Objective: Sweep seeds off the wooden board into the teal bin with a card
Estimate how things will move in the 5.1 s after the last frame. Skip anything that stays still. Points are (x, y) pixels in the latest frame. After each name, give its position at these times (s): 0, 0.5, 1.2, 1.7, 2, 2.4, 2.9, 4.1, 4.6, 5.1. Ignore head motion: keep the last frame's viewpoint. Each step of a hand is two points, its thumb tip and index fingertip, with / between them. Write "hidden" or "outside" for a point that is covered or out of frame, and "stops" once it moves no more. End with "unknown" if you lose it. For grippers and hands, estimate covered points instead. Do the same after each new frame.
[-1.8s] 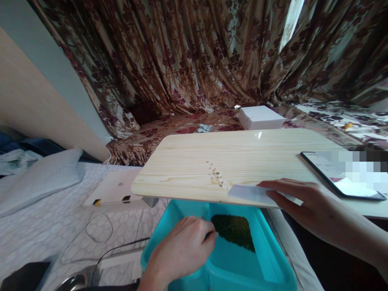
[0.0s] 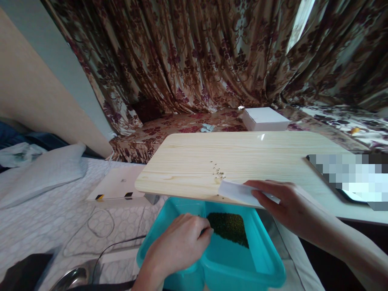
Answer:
white paper card: (242, 193) (258, 183) (244, 189) (237, 205) (246, 180) (246, 182) (246, 180) (246, 190) (250, 195) (251, 195)
teal divided plastic bin: (212, 243) (238, 247) (258, 249) (248, 250) (226, 247) (214, 242) stops
left hand: (208, 226)/(204, 245) (238, 234)/(231, 244) (257, 243)/(250, 251) (246, 241)/(240, 252) (226, 236)/(221, 252) (211, 228)/(210, 245) (210, 226)/(207, 245) (210, 226)/(207, 244) stops
right hand: (255, 189)/(239, 186) (273, 182)/(258, 176) (260, 190)/(244, 186) (257, 205)/(243, 206) (264, 181)/(249, 177) (261, 183)/(247, 179) (261, 181)/(248, 177) (261, 189)/(246, 185) (265, 193)/(249, 188) (263, 191)/(249, 187)

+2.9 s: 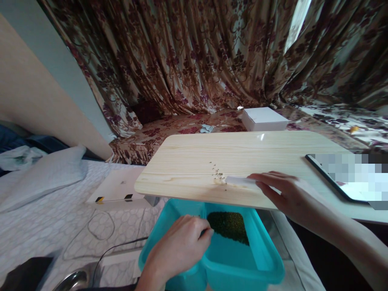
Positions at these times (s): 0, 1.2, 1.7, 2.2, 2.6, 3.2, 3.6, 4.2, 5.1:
white paper card: (244, 181) (244, 191) (248, 195) (249, 195) (246, 175) (232, 178) (238, 188) (233, 184) (228, 188)
teal divided plastic bin: (212, 242) (211, 243) (211, 244) (212, 244) (212, 243) (213, 243) (213, 244) (205, 242) (196, 240)
scattered green and white seeds: (218, 175) (217, 175) (217, 174) (217, 174) (217, 174) (215, 175) (213, 178) (212, 178) (209, 179)
left hand: (209, 228)/(206, 246) (209, 227)/(206, 245) (208, 228)/(204, 246) (209, 228)/(203, 245) (210, 229)/(203, 245) (209, 227)/(202, 247) (209, 227)/(202, 247) (203, 225)/(197, 246) (196, 222)/(191, 242)
right hand: (259, 181)/(246, 178) (259, 189)/(244, 186) (263, 194)/(247, 189) (261, 192)/(247, 187) (259, 174)/(246, 170) (243, 173)/(232, 172) (252, 181)/(239, 179) (246, 179)/(234, 178) (240, 185)/(227, 183)

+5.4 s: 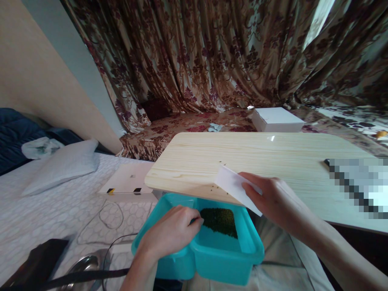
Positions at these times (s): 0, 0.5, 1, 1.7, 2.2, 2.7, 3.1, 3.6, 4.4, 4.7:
white paper card: (236, 187) (247, 185) (251, 185) (248, 187) (247, 188) (245, 189) (246, 194) (260, 186) stops
teal divided plastic bin: (199, 234) (200, 237) (219, 241) (217, 242) (216, 241) (216, 241) (216, 241) (216, 242) (229, 245) (226, 245)
scattered green and white seeds: (219, 178) (223, 175) (225, 174) (225, 177) (224, 177) (224, 175) (225, 175) (227, 178) stops
left hand: (202, 217)/(195, 234) (202, 221)/(196, 238) (216, 224)/(208, 242) (214, 224)/(207, 243) (214, 224)/(209, 242) (213, 223)/(208, 242) (214, 223)/(208, 242) (214, 225)/(209, 243) (225, 230)/(218, 248) (223, 228)/(216, 248)
right hand: (247, 182)/(236, 183) (260, 183)/(245, 179) (263, 178)/(251, 176) (263, 181)/(248, 177) (261, 183)/(247, 178) (259, 184)/(244, 181) (260, 186)/(245, 183) (275, 183)/(260, 178) (279, 179)/(265, 176) (278, 181)/(264, 178)

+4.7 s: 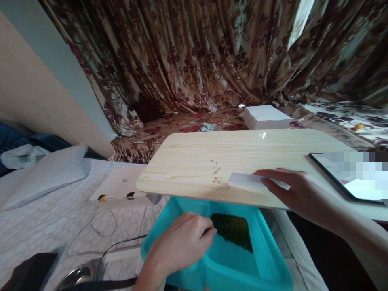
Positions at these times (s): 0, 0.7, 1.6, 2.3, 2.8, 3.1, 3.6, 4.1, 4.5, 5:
white paper card: (250, 182) (249, 187) (248, 206) (235, 195) (228, 202) (260, 211) (267, 173) (262, 170) (261, 174) (261, 174)
teal divided plastic bin: (216, 243) (213, 242) (216, 241) (248, 245) (247, 240) (246, 238) (246, 237) (242, 235) (238, 229) (233, 223)
left hand: (213, 227)/(207, 247) (211, 226)/(203, 243) (213, 227)/(209, 244) (251, 241)/(244, 250) unknown
right hand: (264, 177)/(252, 175) (262, 183)/(249, 180) (269, 201)/(252, 199) (253, 195)/(235, 192) (247, 201)/(232, 204) (293, 215)/(270, 200) (295, 168)/(280, 168) (288, 163)/(273, 164) (289, 170)/(272, 168) (291, 169)/(274, 167)

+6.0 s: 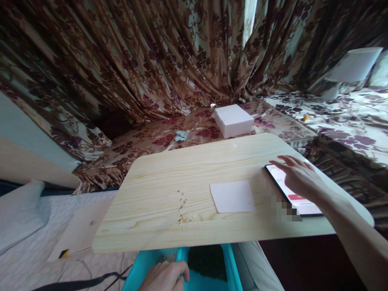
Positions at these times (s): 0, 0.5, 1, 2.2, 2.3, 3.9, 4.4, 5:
white paper card: (232, 197) (232, 197) (232, 197) (227, 207) (229, 211) (204, 219) (207, 227) (201, 221)
teal divided plastic bin: (185, 273) (184, 272) (184, 272) (174, 290) outside outside outside outside
left hand: (177, 279)/(187, 280) (175, 279)/(186, 281) (175, 278)/(186, 280) (167, 288)/(180, 290) (166, 289)/outside (164, 287)/outside (157, 288)/outside (162, 284)/(170, 290)
right hand: (288, 171)/(269, 162) (301, 182)/(281, 176) (333, 213)/(303, 201) (236, 230)/(224, 201) (242, 236)/(226, 205) (208, 221)/(203, 221) (203, 233)/(201, 236) (197, 220)/(198, 223)

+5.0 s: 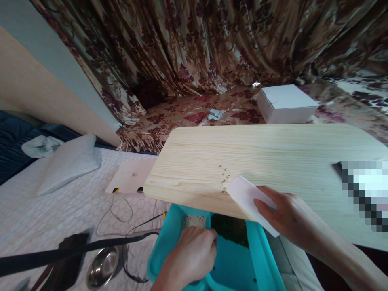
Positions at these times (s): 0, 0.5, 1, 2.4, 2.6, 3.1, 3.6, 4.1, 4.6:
white paper card: (249, 200) (241, 197) (234, 212) (234, 210) (238, 214) (251, 192) (251, 184) (251, 194) (248, 225)
teal divided plastic bin: (215, 250) (202, 247) (195, 247) (196, 247) (196, 246) (200, 246) (208, 250) (265, 272) (268, 273)
left hand: (211, 240)/(215, 248) (200, 237)/(206, 243) (192, 238)/(200, 243) (194, 235)/(200, 242) (194, 235)/(200, 242) (198, 236)/(205, 243) (206, 239)/(210, 247) (263, 288)/(262, 283) (266, 287)/(265, 288)
right hand: (257, 198)/(254, 201) (250, 197)/(243, 196) (246, 213)/(239, 216) (245, 209)/(238, 210) (250, 212)/(243, 215) (258, 189)/(257, 194) (258, 184)/(256, 185) (271, 204)/(260, 206) (274, 231)/(261, 235)

